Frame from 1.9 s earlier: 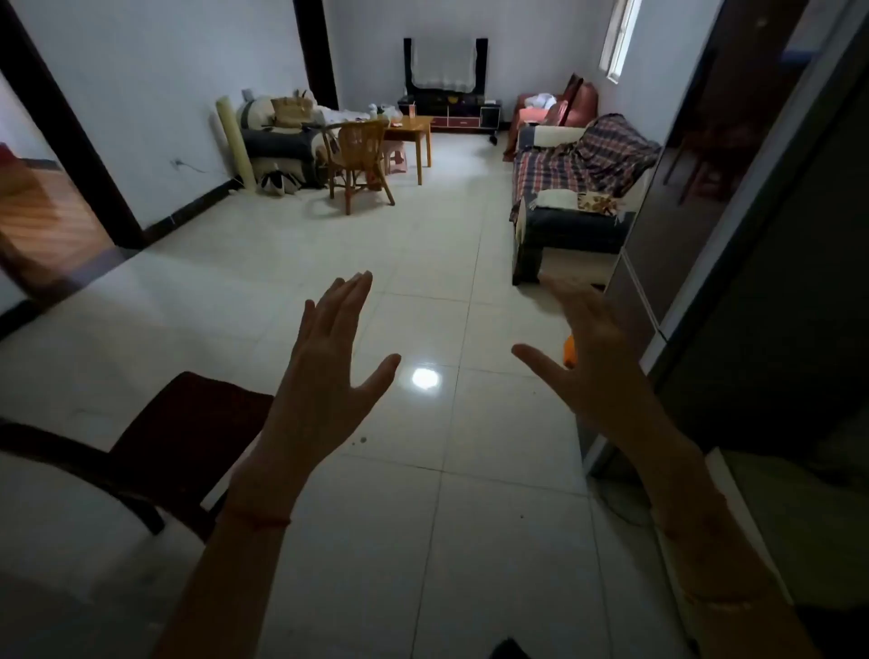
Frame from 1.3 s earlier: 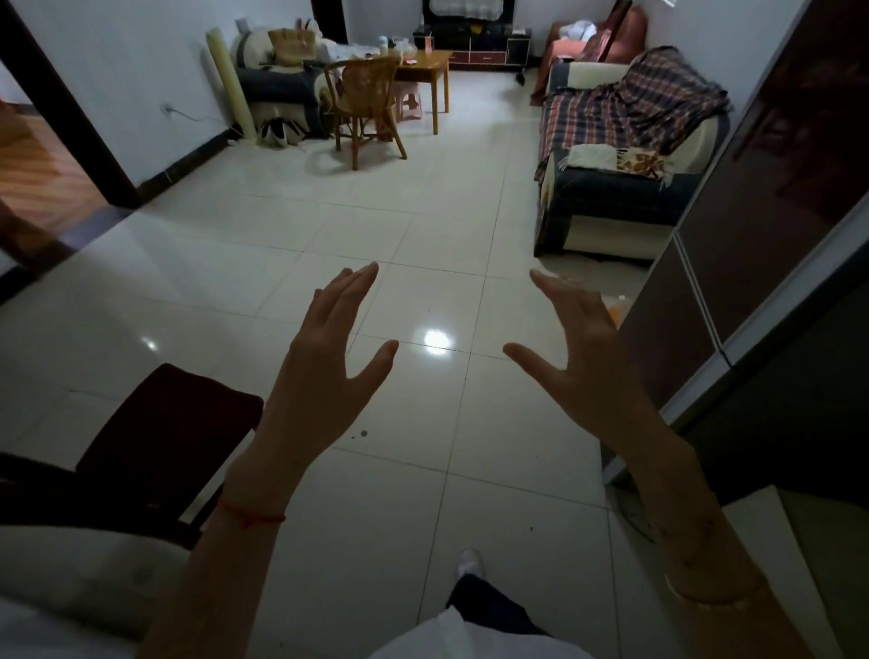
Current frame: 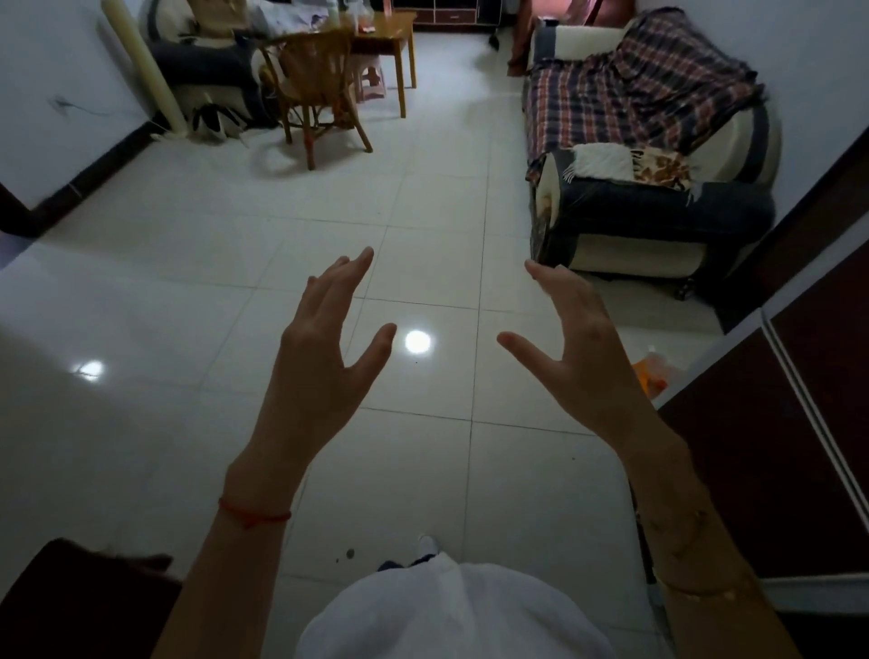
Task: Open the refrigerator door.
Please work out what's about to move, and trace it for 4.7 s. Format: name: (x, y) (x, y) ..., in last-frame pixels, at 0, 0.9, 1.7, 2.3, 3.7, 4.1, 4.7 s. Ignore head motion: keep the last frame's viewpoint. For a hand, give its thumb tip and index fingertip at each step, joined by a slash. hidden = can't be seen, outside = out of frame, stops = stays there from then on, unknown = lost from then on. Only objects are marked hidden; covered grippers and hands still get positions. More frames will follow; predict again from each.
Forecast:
dark red upper refrigerator door: (828, 360) (828, 360) (828, 360) (828, 360) (828, 360) outside outside
left hand: (390, 326)/(362, 255) (501, 157)/(501, 110) (643, 100)/(666, 57) (726, 90)/(766, 53) outside outside outside
right hand: (505, 331)/(531, 266) (561, 184)/(593, 154) (686, 132)/(735, 110) (747, 111)/(805, 105) outside outside outside

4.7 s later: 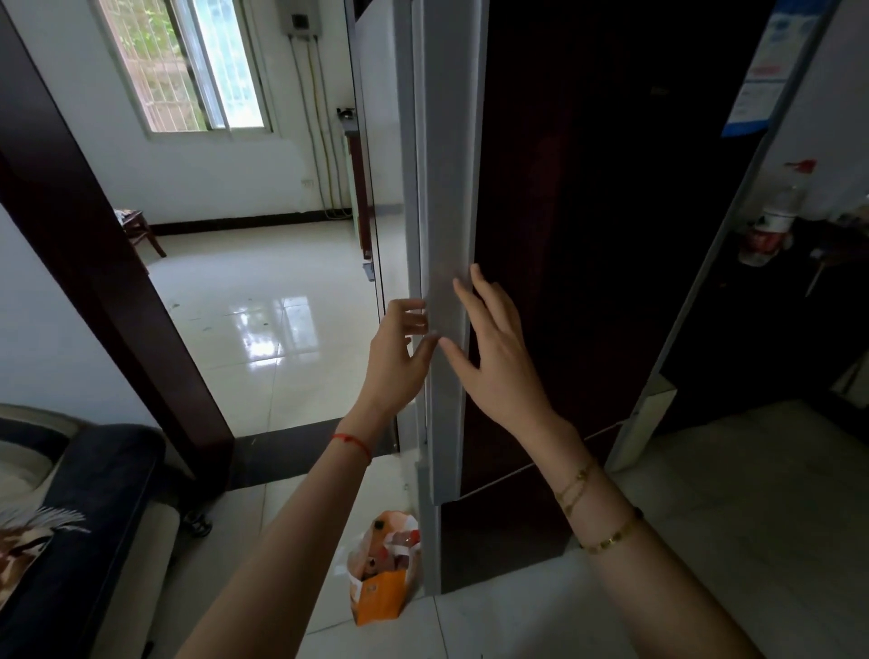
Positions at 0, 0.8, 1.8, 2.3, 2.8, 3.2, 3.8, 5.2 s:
dark red upper refrigerator door: (584, 238) (659, 311) outside outside outside (859, 264) (819, 250) (711, 237)
left hand: (435, 332)/(423, 305) (579, 458)/(622, 435) outside outside outside outside outside outside
right hand: (443, 338)/(461, 277) (630, 433)/(706, 376) outside outside outside outside outside outside

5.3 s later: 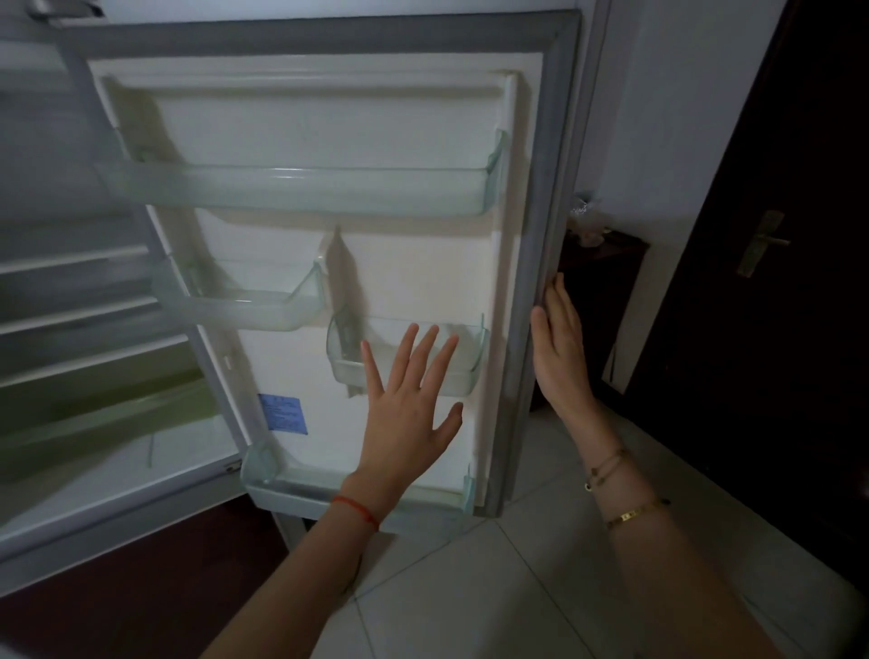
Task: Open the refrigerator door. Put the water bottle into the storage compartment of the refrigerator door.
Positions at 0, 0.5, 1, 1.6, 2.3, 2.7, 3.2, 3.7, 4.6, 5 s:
dark red upper refrigerator door: (342, 272) (365, 274) (385, 296) stops
left hand: (460, 401)/(449, 337) (414, 437)/(361, 355) (174, 569)/(90, 469) outside outside outside outside outside outside outside
right hand: (538, 308)/(552, 278) (516, 352)/(539, 310) (281, 472)/(302, 402) outside outside outside outside outside outside outside

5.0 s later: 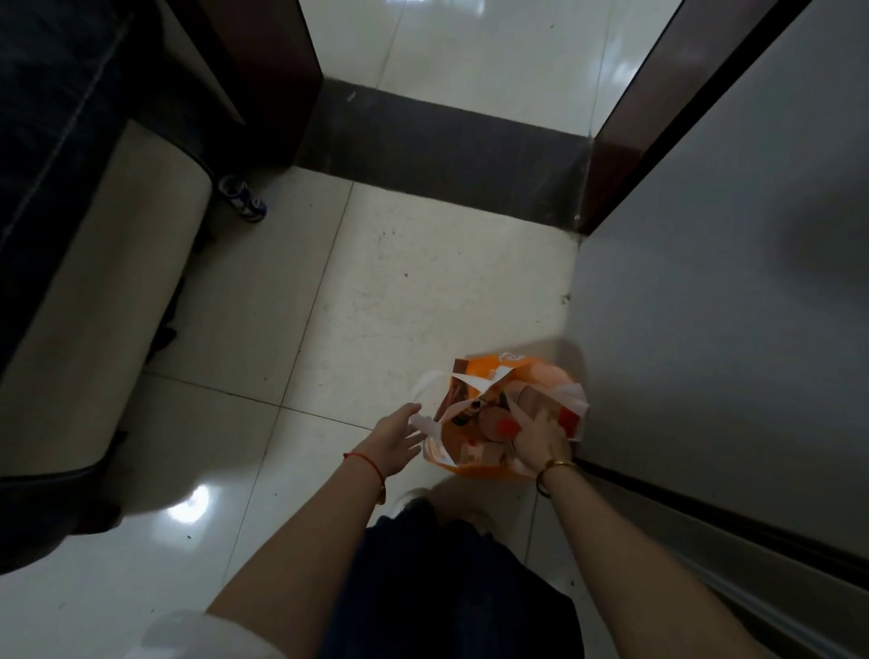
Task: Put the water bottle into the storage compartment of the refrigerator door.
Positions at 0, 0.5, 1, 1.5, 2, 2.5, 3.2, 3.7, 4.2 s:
orange tote bag with white handles: (500, 419) (496, 416) (498, 420) (473, 426) (464, 552) outside hidden hidden hidden
left hand: (422, 411)/(424, 416) (441, 366)/(447, 370) (451, 383)/(456, 381) (425, 430)/(437, 413) unknown
right hand: (523, 432)/(526, 405) (516, 438)/(525, 396) (522, 454)/(538, 445) (569, 450)/(577, 469) outside unknown

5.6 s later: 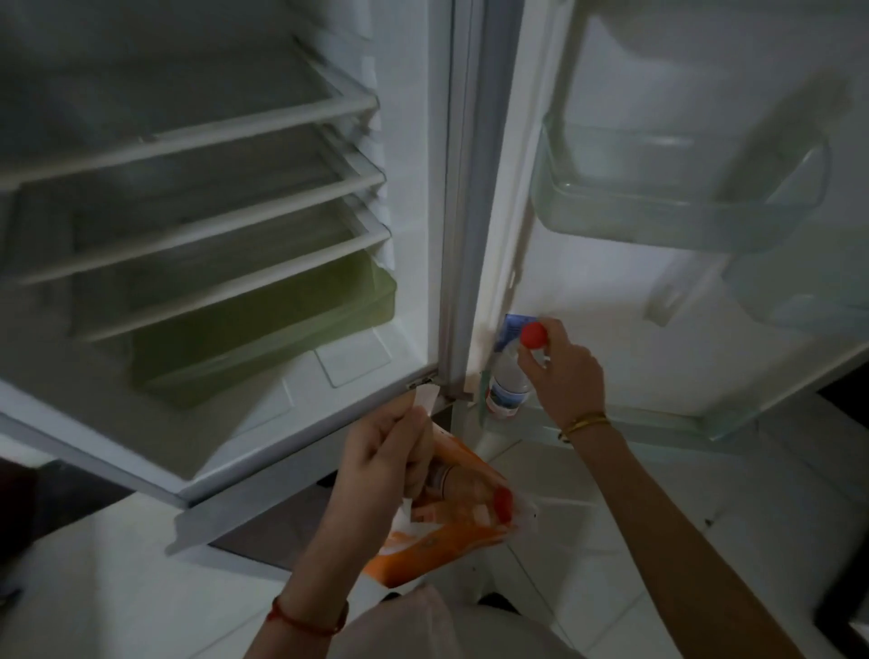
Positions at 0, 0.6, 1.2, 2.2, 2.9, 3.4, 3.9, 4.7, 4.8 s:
orange tote bag with white handles: (437, 514) (497, 508) (511, 550) (521, 564) (549, 532) (558, 538) (581, 546) (605, 544) (602, 542)
white-capped water bottle: hidden hidden hidden (587, 370) (563, 382) stops
left hand: (423, 410)/(413, 455) (461, 414)/(453, 462) (470, 445)/(467, 489) (468, 451)/(472, 491) (508, 441)/(499, 486) (522, 442)/(519, 483) (541, 442)/(514, 485) (559, 429)/(568, 468) (556, 430)/(565, 476)
right hand: (521, 344)/(536, 325) (506, 459)/(513, 462) (477, 523)/(472, 499) (601, 341)/(621, 332) (579, 365)/(575, 354) (523, 475)/(532, 491) (470, 484)/(461, 467) (737, 408)/(733, 378) (732, 399)/(734, 369)

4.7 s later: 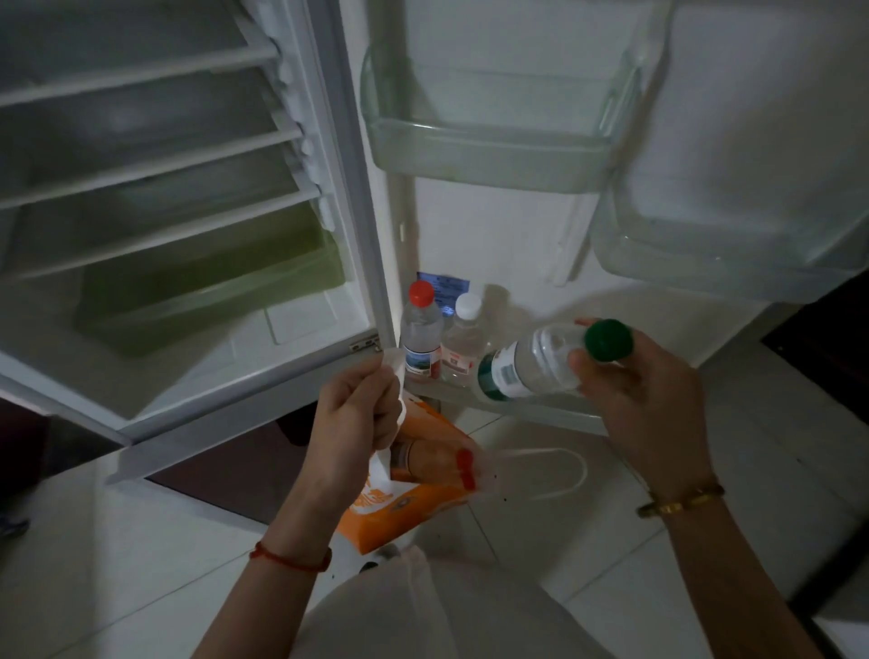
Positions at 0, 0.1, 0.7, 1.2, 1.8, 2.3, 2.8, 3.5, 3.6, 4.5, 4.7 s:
orange tote bag with white handles: (411, 473) (417, 473) (461, 472) (468, 489) (412, 506) (396, 486) (399, 459) (500, 464) (514, 468) (565, 512) (564, 524)
green-capped water bottle: (543, 361) (551, 351) (511, 357) stops
red-capped water bottle: (432, 462) (432, 462) (432, 462) (432, 462) (443, 474) (444, 454) (575, 382) (569, 358) (574, 359) (626, 385) (626, 385)
left hand: (392, 367)/(383, 400) (393, 370)/(390, 410) (427, 383)/(419, 418) (435, 388)/(420, 423) (392, 402)/(384, 436) (376, 375)/(360, 405) (412, 366)/(408, 387) (471, 379)/(479, 416) (483, 379)/(486, 422) (523, 417)/(524, 447) (508, 427)/(517, 452)
right hand: (561, 353)/(574, 328) (565, 346)/(580, 320) (511, 335)/(525, 329) (506, 452)/(525, 481) (469, 459)/(476, 469) (460, 438)/(483, 433) (606, 362)/(635, 348) (563, 327)/(578, 311) (558, 329)/(578, 311) (511, 482)/(518, 488) (521, 460)/(524, 462)

